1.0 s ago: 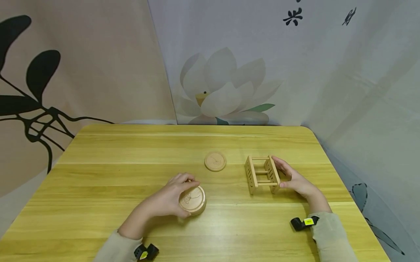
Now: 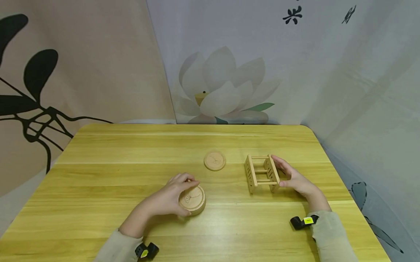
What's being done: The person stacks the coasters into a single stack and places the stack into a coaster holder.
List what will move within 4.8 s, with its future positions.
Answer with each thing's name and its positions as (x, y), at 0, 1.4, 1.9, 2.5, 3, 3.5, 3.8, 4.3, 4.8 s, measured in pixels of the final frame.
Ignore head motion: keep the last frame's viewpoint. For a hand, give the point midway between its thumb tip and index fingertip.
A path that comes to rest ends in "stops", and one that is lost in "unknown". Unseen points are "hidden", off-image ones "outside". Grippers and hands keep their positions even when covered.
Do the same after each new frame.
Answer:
left hand: (191, 197) (197, 161) (204, 160) (209, 160) (210, 160) (210, 161) (209, 161) (207, 161) (204, 161)

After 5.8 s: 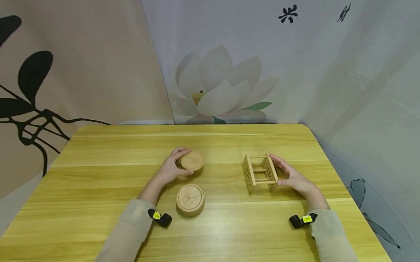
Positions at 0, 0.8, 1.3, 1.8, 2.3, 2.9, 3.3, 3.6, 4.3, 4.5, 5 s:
round wooden coaster: (192, 162) (191, 167) (189, 174) (190, 182) (190, 190) (190, 195) stops
left hand: (189, 160) (187, 166) (186, 174) (185, 183) (186, 190) (185, 195) (186, 196) (185, 196) (185, 197) (184, 195) (180, 193)

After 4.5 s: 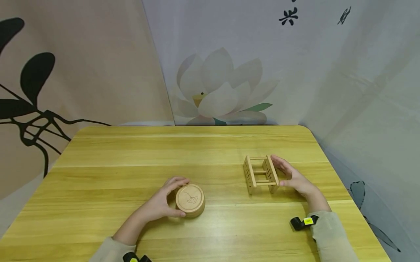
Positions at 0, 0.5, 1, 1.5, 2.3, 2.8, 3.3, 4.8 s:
left hand: (184, 196) (181, 194) (176, 197) (175, 202) (180, 202) (182, 200) stops
right hand: (270, 168) (273, 166) (267, 168) (243, 180) (211, 193) (197, 197) (191, 198) (191, 200)

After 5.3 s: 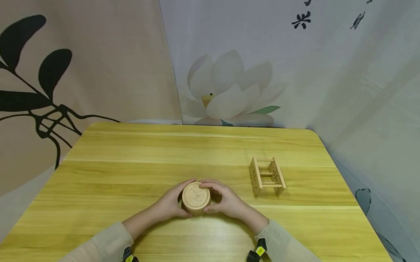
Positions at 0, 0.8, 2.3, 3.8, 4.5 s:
round wooden coaster: (196, 196) (197, 195) (200, 193) (211, 187) (218, 181)
stack of round wooden coasters: (196, 199) (197, 199) (199, 198) (207, 191) (213, 185)
left hand: (191, 197) (191, 197) (193, 196) (196, 187) (200, 182)
right hand: (198, 198) (199, 197) (202, 196) (210, 190) (215, 185)

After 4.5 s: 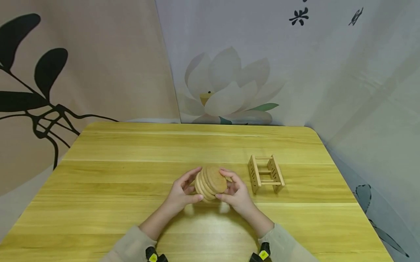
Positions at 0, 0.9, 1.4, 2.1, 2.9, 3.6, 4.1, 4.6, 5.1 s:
round wooden coaster: (217, 180) (222, 177) (225, 178) (231, 183) (235, 185) (241, 186) (244, 186) (248, 187) (252, 188)
stack of round wooden coasters: (211, 184) (215, 180) (218, 181) (222, 182) (225, 184) (232, 186) (235, 186) (238, 186) (242, 187)
left hand: (199, 181) (204, 177) (207, 177) (211, 177) (215, 181) (220, 180) (223, 180) (228, 180) (232, 182)
right hand: (214, 184) (218, 182) (219, 182) (222, 183) (223, 184) (228, 184) (230, 184) (233, 185) (236, 186)

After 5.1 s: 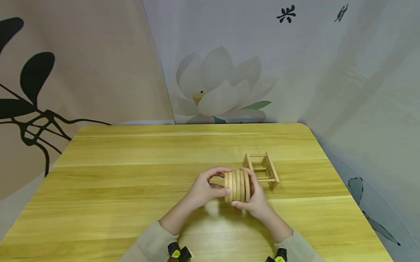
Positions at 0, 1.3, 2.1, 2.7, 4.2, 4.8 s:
round wooden coaster: (247, 186) (262, 178) (272, 168) (276, 161) stops
stack of round wooden coasters: (237, 186) (251, 178) (261, 168) (265, 161) stops
left hand: (227, 181) (242, 173) (251, 163) (255, 156) (260, 153) (260, 154)
right hand: (232, 184) (245, 177) (254, 168) (258, 160) (262, 157) (261, 158)

